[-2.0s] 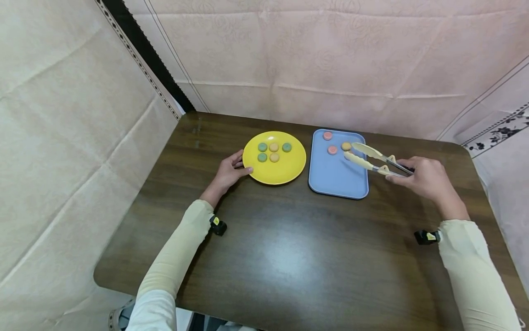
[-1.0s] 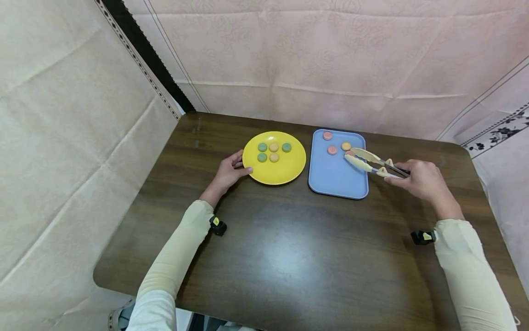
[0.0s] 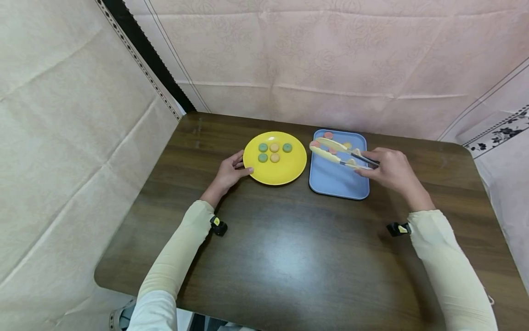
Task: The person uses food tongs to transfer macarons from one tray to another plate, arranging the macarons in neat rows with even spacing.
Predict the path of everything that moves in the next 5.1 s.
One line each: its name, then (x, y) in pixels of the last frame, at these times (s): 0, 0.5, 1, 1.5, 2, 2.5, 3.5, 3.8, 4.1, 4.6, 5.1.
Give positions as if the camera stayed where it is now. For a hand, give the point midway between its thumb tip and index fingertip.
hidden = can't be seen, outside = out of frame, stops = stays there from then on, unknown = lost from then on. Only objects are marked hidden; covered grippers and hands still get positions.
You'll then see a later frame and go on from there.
cream food tongs: (344, 154) (319, 159) (316, 162) (317, 163) (346, 154) (362, 158) (359, 162) (360, 161) (354, 154) (318, 158) (294, 168)
pink macaron: (315, 144) (292, 151) (288, 156) stops
pink macaron: (332, 151) (332, 151) (332, 151) (332, 151) (332, 151) (332, 151) (333, 149) (334, 148) (327, 141) (288, 149) (266, 161)
right hand: (357, 164) (332, 166) (325, 169) (328, 169) (358, 161) (373, 165) (368, 169) (370, 168) (365, 162) (330, 164) (305, 173)

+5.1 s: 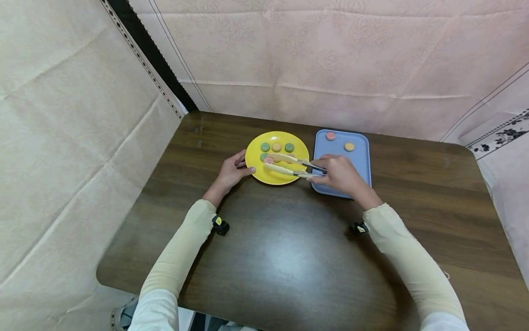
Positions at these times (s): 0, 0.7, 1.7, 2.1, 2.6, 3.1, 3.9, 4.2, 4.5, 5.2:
cream food tongs: (297, 167) (292, 172) (376, 146) (376, 153) (376, 158) (376, 155) (338, 156) (322, 161) (309, 166) (304, 170)
yellow macaron: (349, 146) (349, 146) (349, 146) (349, 146) (349, 146) (349, 142) (308, 146) (291, 153) (281, 160) (277, 167)
right hand: (307, 173) (301, 175) (387, 154) (387, 161) (385, 164) (385, 162) (350, 162) (334, 168) (321, 172) (314, 175)

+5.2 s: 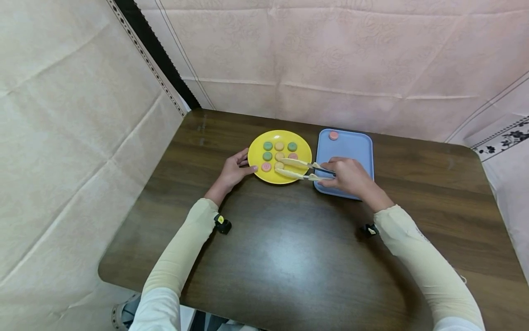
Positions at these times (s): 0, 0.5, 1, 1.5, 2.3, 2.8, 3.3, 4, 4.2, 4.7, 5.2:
cream food tongs: (307, 170) (326, 157) (353, 145) (361, 146) (358, 146) (359, 146) (361, 146) (336, 162) (331, 167) (322, 170) (322, 170)
pink macaron: (334, 135) (334, 135) (334, 135) (334, 135) (334, 134) (336, 133) (334, 132) (305, 152) (300, 158) (293, 163) (292, 166)
right hand: (317, 175) (339, 164) (364, 152) (371, 154) (366, 154) (367, 154) (371, 156) (348, 169) (342, 173) (334, 176) (334, 176)

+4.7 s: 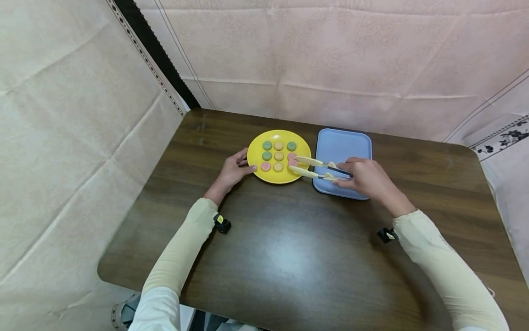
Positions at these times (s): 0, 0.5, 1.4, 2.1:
cream food tongs: (322, 169) (321, 170) (388, 157) (424, 165)
right hand: (333, 175) (333, 176) (393, 168) (427, 175)

